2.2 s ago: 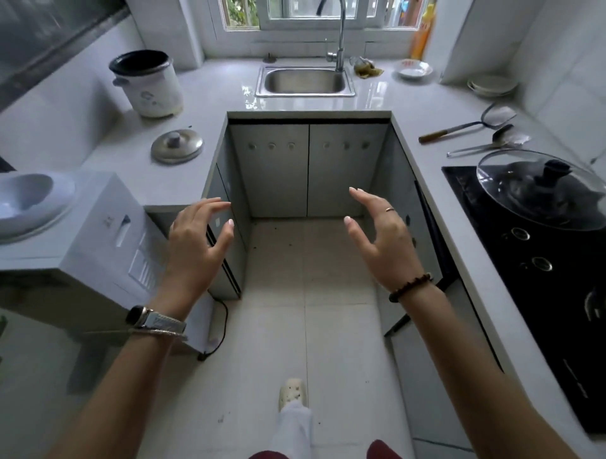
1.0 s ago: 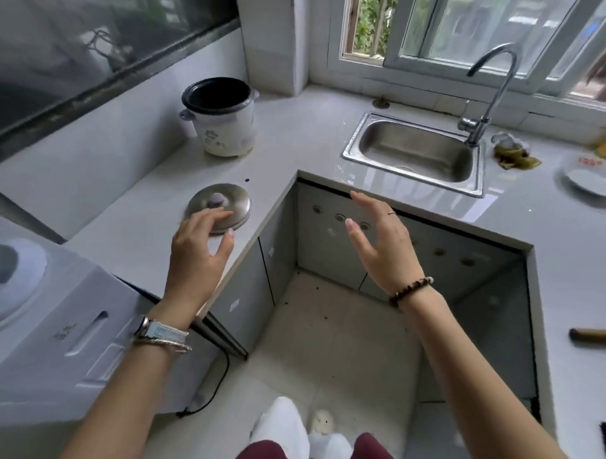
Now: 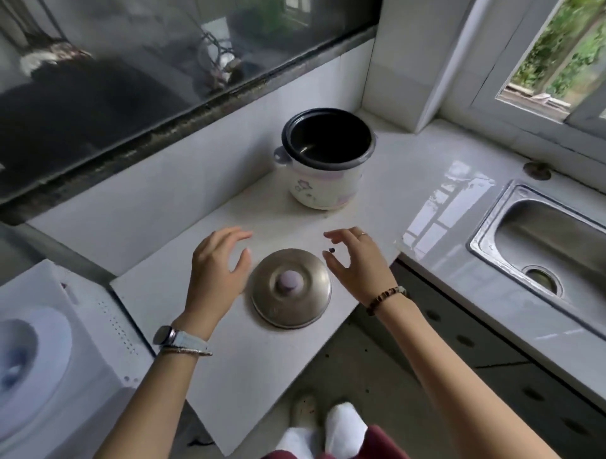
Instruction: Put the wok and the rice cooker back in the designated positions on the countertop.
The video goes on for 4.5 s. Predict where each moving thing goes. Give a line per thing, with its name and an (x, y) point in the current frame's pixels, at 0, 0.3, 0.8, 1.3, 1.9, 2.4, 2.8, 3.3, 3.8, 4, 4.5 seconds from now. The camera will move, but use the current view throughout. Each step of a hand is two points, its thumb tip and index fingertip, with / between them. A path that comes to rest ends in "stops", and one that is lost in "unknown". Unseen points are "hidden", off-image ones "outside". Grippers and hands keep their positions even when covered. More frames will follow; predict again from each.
metal lid with purple knob: (291, 288) (291, 288) (290, 286) (294, 247) (328, 143) stops
left hand: (247, 248)/(250, 237) (229, 255)/(230, 245) (224, 263)/(223, 253) (236, 235)/(234, 220) (276, 150)/(273, 132) (281, 150)/(277, 136) (282, 150)/(278, 137) (286, 149)/(286, 140) (275, 146)/(271, 150) (273, 150)/(274, 155) (275, 149)/(285, 164)
right hand: (326, 255)/(326, 236) (291, 273)/(299, 259) (292, 294)/(297, 279) (297, 236)/(300, 225) (339, 127)/(341, 118) (330, 116)/(332, 112) (328, 119)/(331, 112) (332, 118)/(338, 102) (386, 122)/(382, 128) (381, 130)/(380, 136) (380, 132)/(375, 143)

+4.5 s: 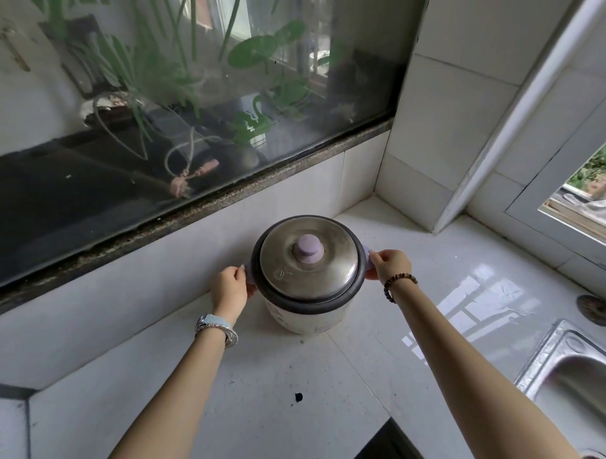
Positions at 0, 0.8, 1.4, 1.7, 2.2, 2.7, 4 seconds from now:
white rice cooker with purple handles: (309, 284) (315, 347) outside outside hidden hidden hidden
metal lid with purple knob: (309, 256) (322, 297) outside outside hidden hidden hidden
left hand: (240, 266)/(250, 283) (232, 300)/(242, 319) (264, 450)/outside outside unknown
right hand: (375, 252)/(369, 263) (414, 306)/(405, 322) outside unknown

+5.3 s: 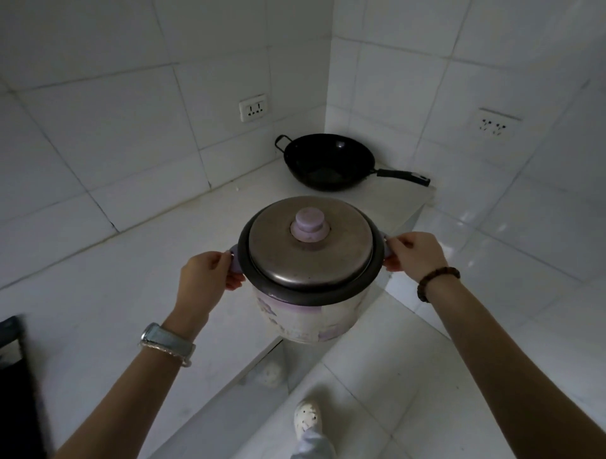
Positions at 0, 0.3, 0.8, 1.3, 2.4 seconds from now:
white rice cooker with purple handles: (311, 279) (292, 228) (273, 192) (246, 191) (230, 194)
metal lid with purple knob: (311, 239) (289, 199) (265, 168) (233, 173) (218, 178)
left hand: (226, 252)/(238, 266) (219, 213)/(231, 226) (210, 190)/(222, 199) (189, 200)/(205, 207) (177, 198)/(184, 208)
right hand: (387, 237)/(385, 248) (352, 192)/(353, 202) (315, 153)/(316, 164) (272, 156)/(274, 163) (256, 164)/(256, 171)

